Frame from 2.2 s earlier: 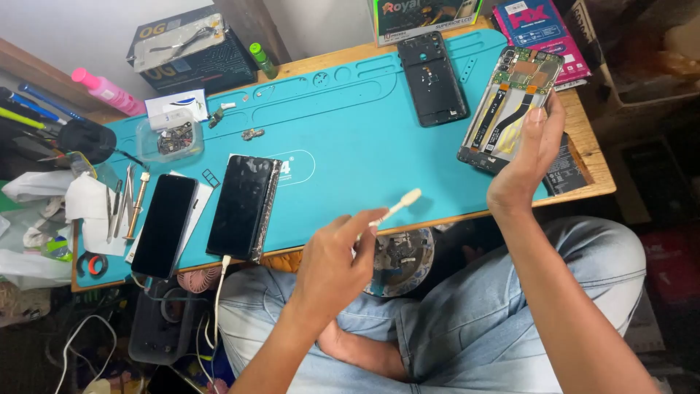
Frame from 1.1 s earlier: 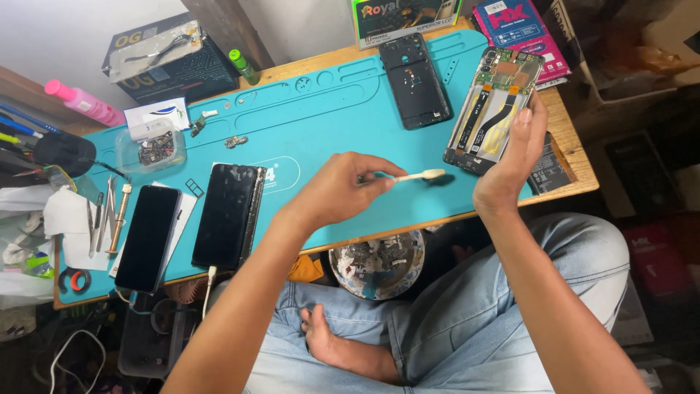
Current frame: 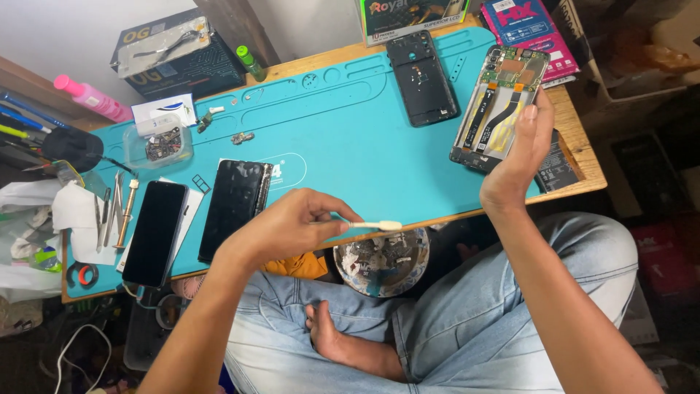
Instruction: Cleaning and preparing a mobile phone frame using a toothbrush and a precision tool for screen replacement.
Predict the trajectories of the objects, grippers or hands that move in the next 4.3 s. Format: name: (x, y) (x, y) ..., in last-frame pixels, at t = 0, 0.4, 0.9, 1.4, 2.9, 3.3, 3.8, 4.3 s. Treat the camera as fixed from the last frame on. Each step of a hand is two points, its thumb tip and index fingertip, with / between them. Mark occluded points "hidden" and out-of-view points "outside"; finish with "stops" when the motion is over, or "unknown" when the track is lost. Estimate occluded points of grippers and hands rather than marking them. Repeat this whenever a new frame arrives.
green and white toothbrush: (342, 225) (322, 199) (321, 156) (327, 149) (358, 182) (337, 207) (318, 250) (276, 221)
left hand: (343, 232)/(358, 229) (317, 207)/(335, 194) (322, 156)/(339, 154) (327, 152)/(343, 150) (358, 187)/(376, 182) (335, 212)/(354, 207) (318, 255)/(340, 246) (274, 231)/(280, 213)

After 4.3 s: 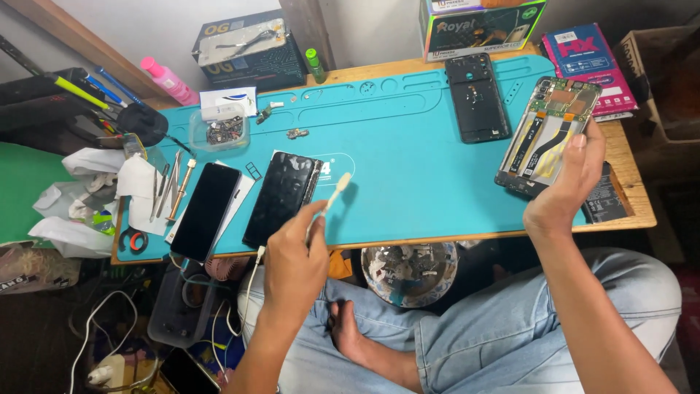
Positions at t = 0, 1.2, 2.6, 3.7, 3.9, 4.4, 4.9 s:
green and white toothbrush: (323, 213) (375, 254) (377, 278) (359, 278) (346, 252) (334, 184) (339, 192)
left hand: (320, 223)/(327, 206) (375, 255)/(392, 247) (381, 281)/(395, 267) (359, 279)/(368, 273) (342, 261)/(349, 240) (340, 194)/(332, 178) (404, 178)/(401, 167)

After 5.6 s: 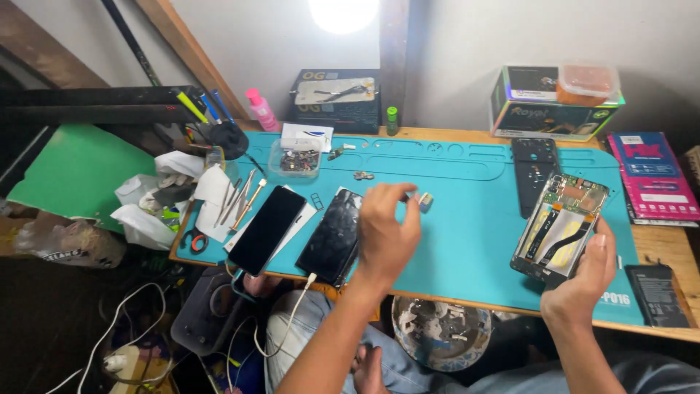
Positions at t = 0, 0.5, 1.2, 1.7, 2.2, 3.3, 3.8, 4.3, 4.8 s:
opened phone frame with flex cables: (559, 229) (553, 230) (551, 230) (547, 229) (545, 228) (539, 228) (536, 221) stops
small circuit board: (363, 175) (366, 175) (378, 224) (363, 171) (378, 161) stops
left hand: (413, 197)/(415, 190) (363, 174)/(356, 166) (371, 230)/(376, 224) (357, 168)/(362, 164) (368, 153)/(368, 144) (520, 279)/(510, 249) (510, 269)/(502, 241) stops
right hand: (601, 237)/(594, 212) (586, 235)/(587, 211) (583, 236)/(585, 212) (577, 232)/(580, 209) (576, 232)/(580, 209) (569, 242)/(558, 210) (527, 262)/(564, 202) (566, 261)/(560, 202) (564, 258)/(560, 207)

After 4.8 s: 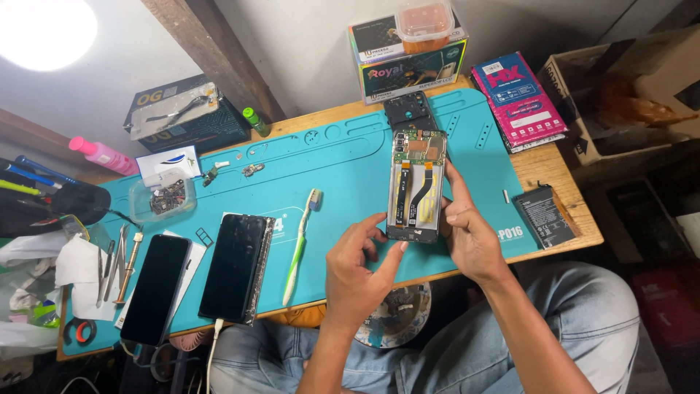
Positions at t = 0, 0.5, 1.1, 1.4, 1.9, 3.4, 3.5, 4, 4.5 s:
opened phone frame with flex cables: (416, 186) (422, 192) (472, 204) (543, 209) (586, 137) (364, 146) (356, 145) (352, 183) (362, 183)
left hand: (402, 244)/(387, 216) (397, 261)/(384, 232) (428, 282)/(415, 241) (424, 275)/(409, 245) (422, 291)/(412, 254) (298, 232)/(292, 236) (294, 234)/(291, 237) (265, 216)/(276, 220) (136, 256)/(142, 259)
right hand: (453, 215)/(442, 161) (457, 208)/(444, 161) (537, 218)/(517, 131) (661, 207)/(570, 158) (687, 94)/(588, 73) (374, 105)/(351, 119) (362, 103)/(340, 111) (362, 165)/(356, 159) (370, 168)/(366, 157)

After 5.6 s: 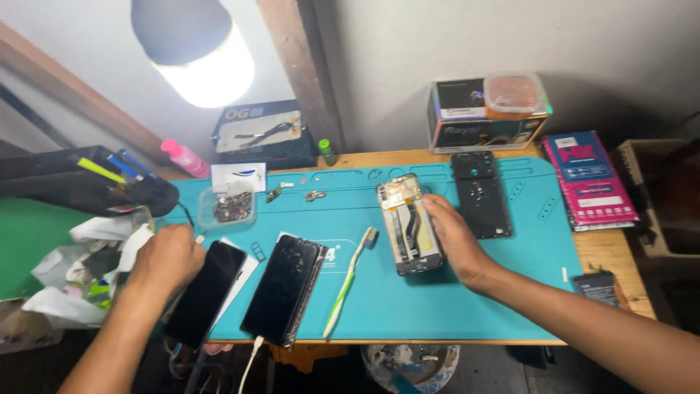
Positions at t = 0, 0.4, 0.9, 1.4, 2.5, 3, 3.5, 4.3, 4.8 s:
opened phone frame with flex cables: (409, 224) (419, 213) (429, 216) (431, 218) (427, 224) stops
gold precision screwdriver: (198, 242) (192, 250) (406, 277) (390, 282) (407, 284) hidden hidden hidden (410, 286)
left hand: (194, 246)/(188, 248) (194, 246)/(187, 242) (414, 289)/(415, 278) (392, 287)/(398, 277) (407, 286)/(411, 290) (391, 308)/(412, 295) (390, 305)/(410, 297) (419, 302)/(410, 281) (402, 299)/(403, 296)
right hand: (424, 201)/(410, 197) (446, 188)/(406, 180) (453, 196)/(406, 210) (451, 201)/(408, 212) (452, 209)/(403, 218) stops

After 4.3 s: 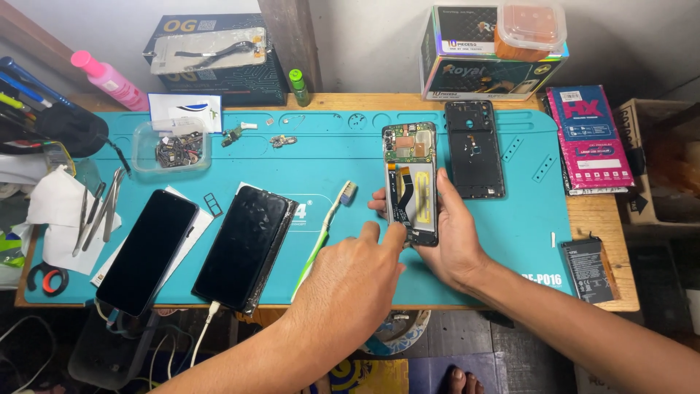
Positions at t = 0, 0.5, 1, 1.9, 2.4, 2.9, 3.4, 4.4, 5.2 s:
opened phone frame with flex cables: (410, 184) (411, 182) (413, 181) (413, 181) (411, 181) (410, 182) (403, 179) (412, 162) (416, 162)
gold precision screwdriver: hidden (390, 252) (311, 263) (370, 236) hidden hidden hidden (367, 204) (370, 209)
left hand: (398, 270)/(390, 247) (380, 266)/(382, 264) (341, 254)/(341, 263) (364, 241)/(351, 263) (343, 260)/(364, 257) (348, 260)/(365, 248) (352, 250)/(357, 241) (368, 211)/(351, 222) (359, 225)/(360, 219)
right hand: (442, 171)/(386, 182) (443, 168)/(386, 177) (444, 166)/(386, 174) (444, 166)/(389, 172) (443, 165)/(386, 178) (441, 168)/(384, 178) (436, 159)/(385, 174) (442, 162)/(394, 150) (450, 160)/(396, 151)

